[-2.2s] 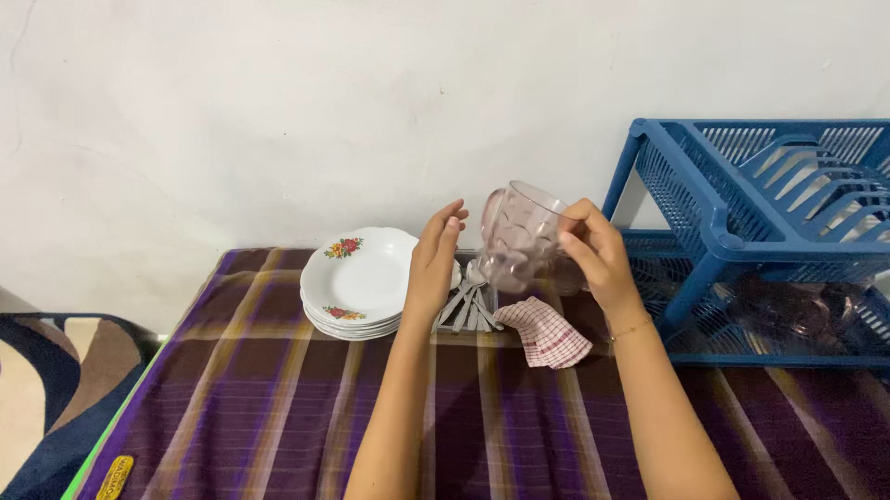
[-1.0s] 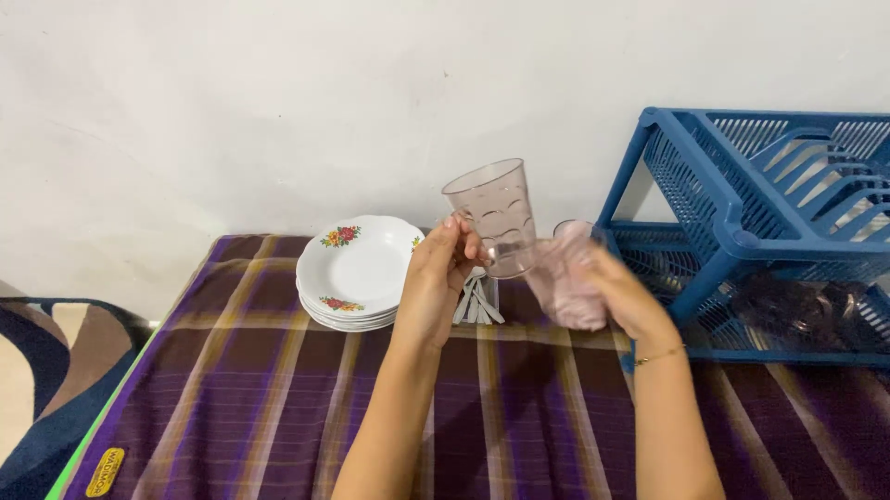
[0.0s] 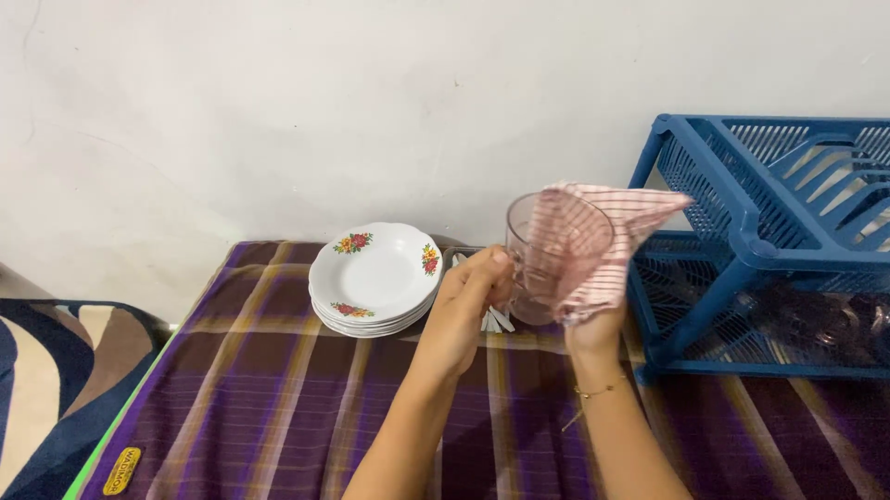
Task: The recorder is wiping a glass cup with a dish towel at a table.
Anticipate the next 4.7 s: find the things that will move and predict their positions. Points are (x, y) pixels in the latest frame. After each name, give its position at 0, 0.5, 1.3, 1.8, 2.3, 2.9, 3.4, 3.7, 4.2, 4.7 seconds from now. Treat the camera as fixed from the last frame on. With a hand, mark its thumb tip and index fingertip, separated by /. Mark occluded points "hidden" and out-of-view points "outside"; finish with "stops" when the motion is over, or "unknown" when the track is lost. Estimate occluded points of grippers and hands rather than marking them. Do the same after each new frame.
clear pinkish glass mug: (551, 258) (544, 257) (559, 265) (516, 239) (508, 224) (506, 218) (563, 272) (513, 221) (556, 268) (521, 230)
red and white checked dish towel: (601, 243) (579, 260) (610, 246) (525, 236) (530, 246) (544, 254) (622, 235) (548, 249) (606, 244) (532, 238)
left hand: (498, 255)/(496, 289) (516, 262)/(513, 294) (514, 259)/(513, 296) (471, 235)/(484, 258) (454, 220)/(466, 251) (447, 220)/(466, 251) (526, 261)/(524, 293) (447, 223)/(466, 257) (512, 261)/(512, 292) (469, 234)/(487, 263)
right hand: (607, 261)/(592, 227) (573, 254)/(600, 210) (628, 252)/(627, 218) (521, 258)/(504, 232) (524, 260)/(543, 218) (543, 258)/(569, 221) (637, 256)/(657, 215) (554, 260)/(571, 218) (620, 263)/(633, 215) (517, 265)/(531, 227)

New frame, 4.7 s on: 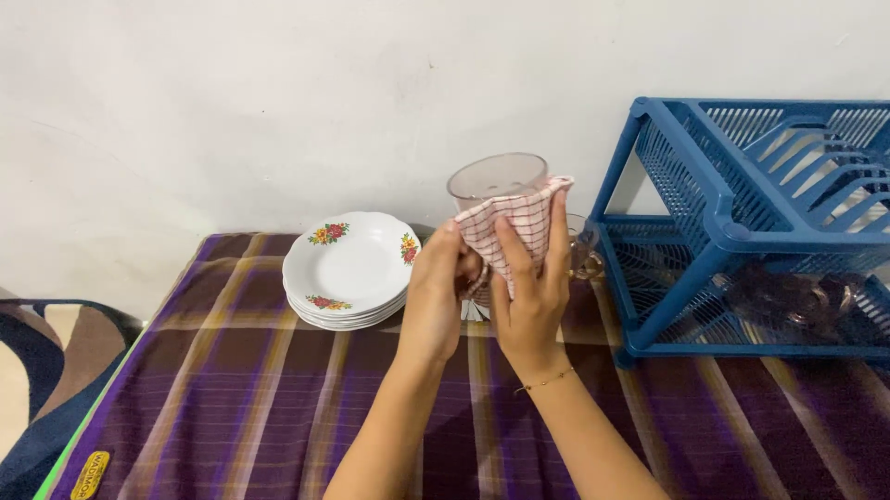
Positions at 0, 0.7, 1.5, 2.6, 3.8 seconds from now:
clear pinkish glass mug: (501, 218) (504, 214) (522, 218) (512, 219) (539, 251)
red and white checked dish towel: (512, 226) (541, 241) (560, 233) (527, 230) (559, 217)
left hand: (447, 224)/(467, 253) (446, 225)/(456, 261) (466, 232)/(476, 265) (467, 235)/(498, 222) (511, 266)/(532, 255)
right hand: (498, 254)/(510, 215) (536, 257)/(566, 215) (577, 245)/(577, 207) (522, 261)/(509, 227) (546, 244)/(552, 212)

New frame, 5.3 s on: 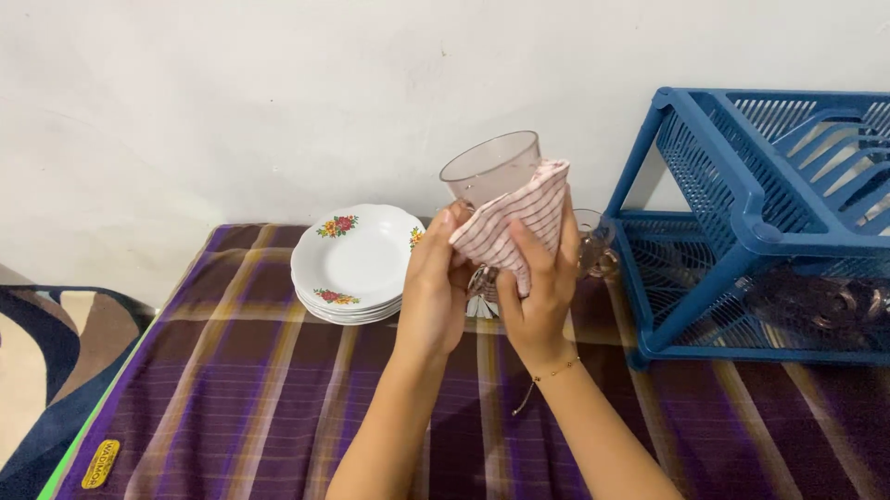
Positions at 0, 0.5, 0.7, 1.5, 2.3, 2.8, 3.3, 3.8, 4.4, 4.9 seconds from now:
clear pinkish glass mug: (498, 199) (543, 254) (514, 210) (539, 241) (549, 243) (539, 221) (520, 212) (541, 237) (519, 203) (538, 241)
red and white checked dish towel: (515, 221) (613, 217) (563, 222) (597, 219) (608, 216) (570, 224) (567, 227) (588, 225) (542, 229) (600, 226)
left hand: (443, 212)/(476, 203) (512, 257)/(522, 275) (440, 212)/(456, 244) (475, 229)/(474, 265) (487, 237)/(485, 272) (502, 236)/(527, 247) (446, 214)/(455, 252) (525, 253)/(530, 269) (468, 212)/(494, 222) (538, 265)/(514, 284)
right hand: (513, 255)/(531, 216) (622, 242)/(616, 200) (573, 240)/(573, 202) (615, 249)/(615, 208) (576, 239)/(595, 199) (545, 245)/(563, 218) (588, 242)/(592, 204) (571, 239)/(592, 200) (523, 250)/(540, 220) (602, 240)/(624, 200)

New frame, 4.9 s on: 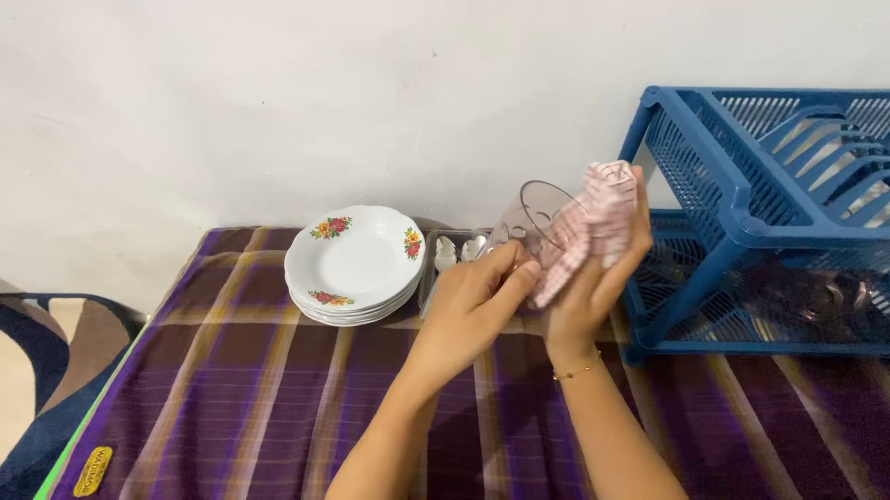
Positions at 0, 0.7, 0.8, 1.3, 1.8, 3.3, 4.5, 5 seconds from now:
clear pinkish glass mug: (531, 242) (514, 207) (518, 217) (516, 224) (524, 226) (500, 203) (536, 239) (505, 196)
red and white checked dish towel: (591, 226) (523, 233) (531, 232) (569, 209) (553, 219) (514, 221) (597, 223) (539, 227)
left hand: (531, 264)/(508, 284) (461, 217)/(491, 227) (477, 233)/(502, 244) (448, 217)/(456, 253) (495, 253)/(513, 249) (455, 217)/(490, 214) (508, 253)/(508, 281) (442, 211)/(465, 235)
right hand: (593, 240)/(613, 201) (517, 256)/(498, 232) (525, 252)/(508, 228) (577, 235)/(589, 192) (530, 242)/(536, 217) (494, 250)/(510, 216) (562, 259)/(605, 212) (520, 256)/(552, 216)

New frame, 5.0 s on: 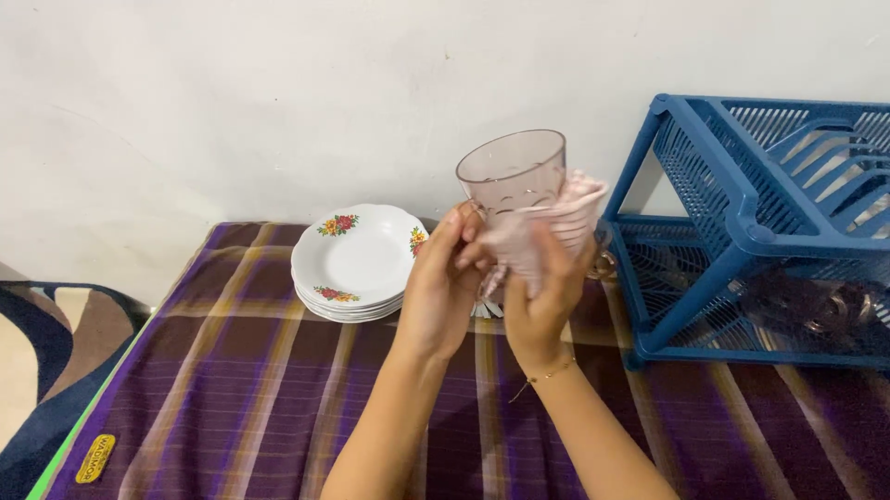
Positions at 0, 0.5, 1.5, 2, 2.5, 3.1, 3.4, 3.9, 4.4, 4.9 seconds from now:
clear pinkish glass mug: (513, 199) (548, 247) (540, 222) (537, 237) (514, 214) (540, 249) (536, 225) (540, 240) (527, 220) (542, 244)
red and white checked dish towel: (547, 231) (613, 234) (576, 221) (576, 227) (557, 231) (607, 230) (577, 234) (578, 228) (571, 234) (599, 234)
left hand: (450, 212)/(472, 236) (505, 258)/(503, 284) (480, 227)/(484, 263) (511, 251)/(519, 271) (452, 219)/(463, 255) (515, 261)/(508, 288) (473, 229)/(479, 264) (518, 258)/(542, 259) (454, 218)/(465, 254) (526, 267)/(510, 294)
right hand: (527, 259)/(560, 220) (590, 264)/(621, 221) (597, 244)/(599, 204) (551, 246)/(573, 206) (554, 252)/(580, 208) (586, 257)/(634, 226) (570, 261)/(593, 217) (563, 251)/(576, 208) (572, 253)/(582, 213) (594, 257)/(630, 217)

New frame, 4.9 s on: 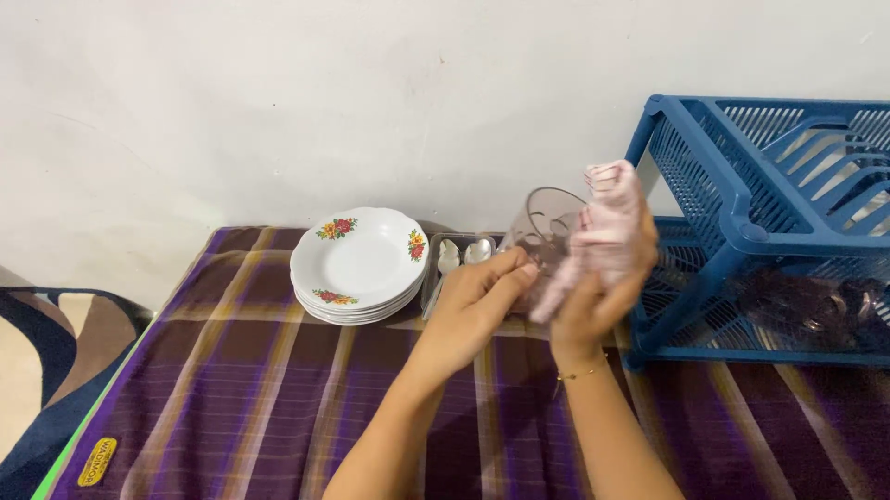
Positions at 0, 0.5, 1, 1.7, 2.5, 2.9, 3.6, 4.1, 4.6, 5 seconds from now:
clear pinkish glass mug: (541, 246) (507, 203) (555, 255) (524, 214) (525, 207) (548, 247) (521, 223) (536, 236) stops
red and white checked dish towel: (598, 236) (549, 236) (624, 238) (548, 231) (557, 224) (606, 234) (540, 228) (578, 229) (559, 227) (574, 228)
left hand: (526, 269)/(510, 295) (443, 218)/(458, 252) (503, 258)/(494, 290) (486, 237)/(514, 234) (484, 228)/(501, 250) (531, 270)/(515, 287) (478, 234)/(507, 239) (465, 228)/(463, 269) (495, 247)/(519, 262) (474, 230)/(472, 264)
right hand: (593, 259)/(628, 219) (535, 257)/(572, 215) (623, 260)/(623, 216) (521, 248)/(542, 222) (531, 250)/(565, 214) (594, 252)/(624, 217) (518, 254)/(526, 214) (579, 251)/(606, 215) (543, 255)/(542, 214) (566, 239)/(594, 195)

